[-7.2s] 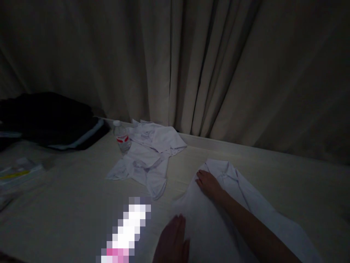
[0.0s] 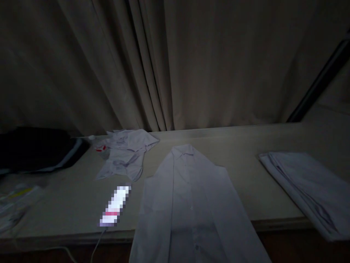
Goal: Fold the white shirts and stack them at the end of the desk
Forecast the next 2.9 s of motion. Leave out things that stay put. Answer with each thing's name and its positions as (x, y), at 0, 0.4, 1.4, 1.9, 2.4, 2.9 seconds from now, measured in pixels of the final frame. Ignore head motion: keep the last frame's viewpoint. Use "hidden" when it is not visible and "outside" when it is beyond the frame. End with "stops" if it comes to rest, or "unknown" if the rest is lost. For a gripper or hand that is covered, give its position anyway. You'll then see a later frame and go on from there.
white collared button-up shirt: (191, 212) (191, 212) (190, 183) (191, 179) (189, 171) (191, 172)

